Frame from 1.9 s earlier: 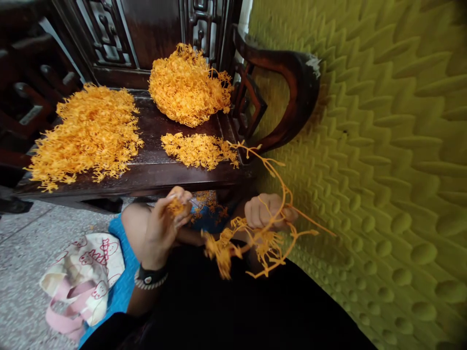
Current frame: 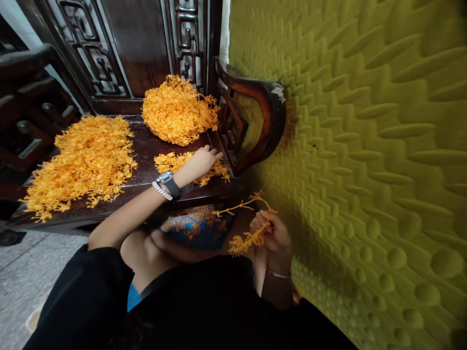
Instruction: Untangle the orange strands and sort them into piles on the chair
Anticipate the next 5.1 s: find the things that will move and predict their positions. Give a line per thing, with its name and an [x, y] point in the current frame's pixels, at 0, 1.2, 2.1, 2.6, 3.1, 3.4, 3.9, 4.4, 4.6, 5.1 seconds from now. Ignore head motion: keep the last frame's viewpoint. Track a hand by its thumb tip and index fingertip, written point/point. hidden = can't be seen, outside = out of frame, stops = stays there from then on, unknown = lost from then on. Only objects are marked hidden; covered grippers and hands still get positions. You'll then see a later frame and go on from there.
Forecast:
orange branching strand: [250, 226] [220, 222] [213, 240] [239, 226] [220, 235] [214, 239] [209, 237] [207, 231] [201, 236] [231, 221]
small orange tufts: hidden hidden hidden [158, 243] hidden hidden hidden hidden hidden [173, 210]
left hand: [214, 159]/[219, 158] [215, 221]/[216, 214] [199, 243]/[199, 259] [157, 237]/[163, 249] unknown
right hand: [260, 209]/[271, 228] [231, 204]/[221, 210] [218, 218]/[233, 239] [252, 198]/[259, 222] [229, 196]/[218, 206] [219, 202]/[211, 210] [217, 206]/[209, 222] [229, 199]/[222, 217] [223, 199]/[220, 220] [268, 186]/[260, 206]

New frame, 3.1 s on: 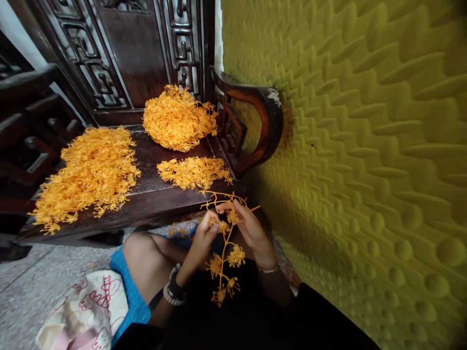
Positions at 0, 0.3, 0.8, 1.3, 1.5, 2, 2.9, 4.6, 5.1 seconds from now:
orange branching strand: [226, 238] [220, 242] [215, 240] [213, 235] [208, 240] [236, 223] [252, 217] [210, 285] [271, 225]
right hand: [233, 199]/[223, 209] [223, 205]/[215, 213] [221, 209]/[214, 225] [233, 201]/[228, 219] [228, 202]/[226, 223] [271, 187]/[264, 207] [285, 193]/[283, 208] [272, 229]/[269, 267] [324, 185]/[313, 213]

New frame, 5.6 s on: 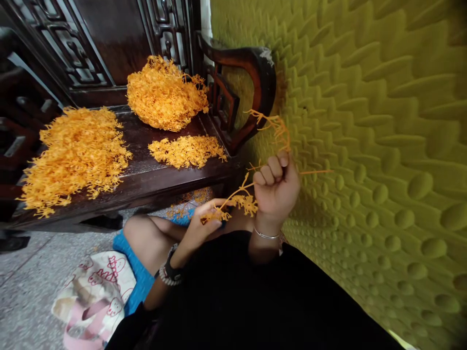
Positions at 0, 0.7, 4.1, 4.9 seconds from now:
orange branching strand: [248, 190] [229, 194] hidden hidden
left hand: [221, 218]/[231, 204] [209, 245]/[205, 269] [203, 216]/[198, 209] [207, 208]/[209, 203]
right hand: [290, 145]/[284, 168] [243, 139]/[240, 162] [210, 210]/[212, 207] [235, 207]/[235, 215]

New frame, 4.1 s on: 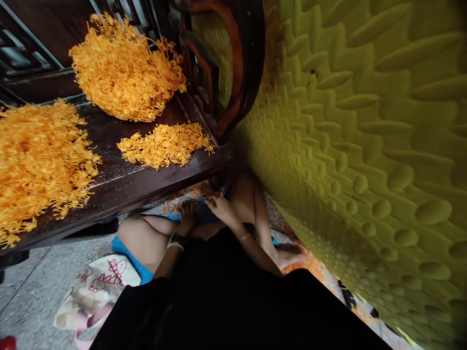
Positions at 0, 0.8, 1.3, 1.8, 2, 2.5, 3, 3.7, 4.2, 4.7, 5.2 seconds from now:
orange branching strand: hidden [223, 208] [208, 208] [186, 237] [197, 246] [196, 224] [199, 235] [220, 257] [207, 248] [207, 250] [229, 264]
small orange tufts: hidden hidden hidden hidden hidden hidden hidden [125, 247] [158, 220] [158, 223] [140, 251]
left hand: [200, 209]/[195, 202] [203, 203]/[204, 196] [189, 220]/[194, 217] [153, 286]/[175, 220] [91, 270]/[166, 207] [165, 203]/[176, 215] [176, 210]/[182, 212] [130, 248]/[154, 256] [158, 219]/[155, 195] [155, 222]/[173, 224] [144, 235]/[163, 253]
right hand: [205, 206]/[207, 201] [227, 205]/[229, 214] [227, 191]/[228, 188] [191, 227]/[183, 216] [183, 212]/[182, 206] [182, 208]/[204, 222] [184, 217]/[191, 223] [224, 216]/[225, 228] [208, 239]/[222, 232] unknown

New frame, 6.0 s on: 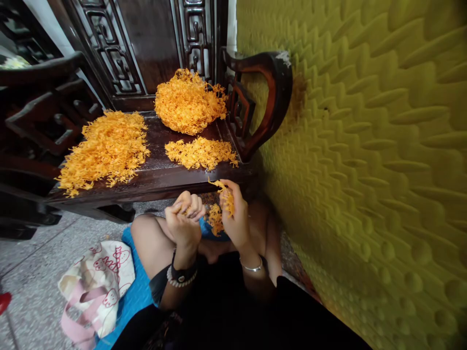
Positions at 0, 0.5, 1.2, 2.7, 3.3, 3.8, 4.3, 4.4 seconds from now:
orange branching strand: [220, 209] [211, 205] [216, 229] [227, 209] [217, 220] [215, 218] [217, 235] [216, 234]
left hand: [186, 197]/[187, 211] [197, 190]/[199, 197] [211, 199]/[210, 214] [221, 207]/[221, 209] [217, 207]/[210, 219] [206, 206]/[204, 217] [224, 220]/[221, 223] [222, 216]/[219, 226]
right hand: [224, 201]/[219, 182] [199, 230]/[215, 177] [215, 204]/[211, 202] [245, 187]/[239, 198] [224, 188]/[226, 198] [226, 188]/[227, 201] [222, 197]/[226, 210] [220, 199]/[222, 210]

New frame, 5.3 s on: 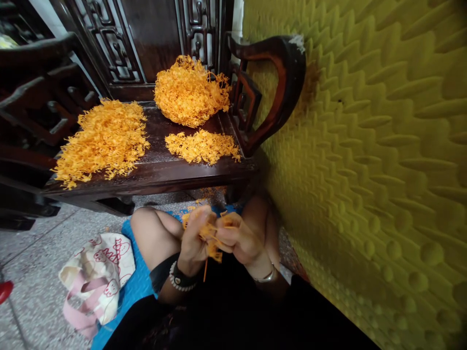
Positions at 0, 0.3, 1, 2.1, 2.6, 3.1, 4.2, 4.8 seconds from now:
orange branching strand: [213, 236] [211, 232] [209, 241] [242, 202] [224, 232] [224, 238] [241, 205] [237, 201]
left hand: [203, 205]/[198, 224] [192, 194]/[192, 216] [139, 192]/[159, 210] [251, 198]/[253, 185] [225, 199]/[224, 205] [180, 182]/[170, 211] [231, 194]/[233, 191] [227, 218]/[220, 229]
right hand: [221, 228]/[235, 239] [223, 205]/[231, 224] [237, 211]/[240, 230] [284, 171]/[273, 190] [231, 206]/[221, 198] [220, 236]/[241, 260] [254, 190]/[244, 208] [253, 190]/[251, 213]

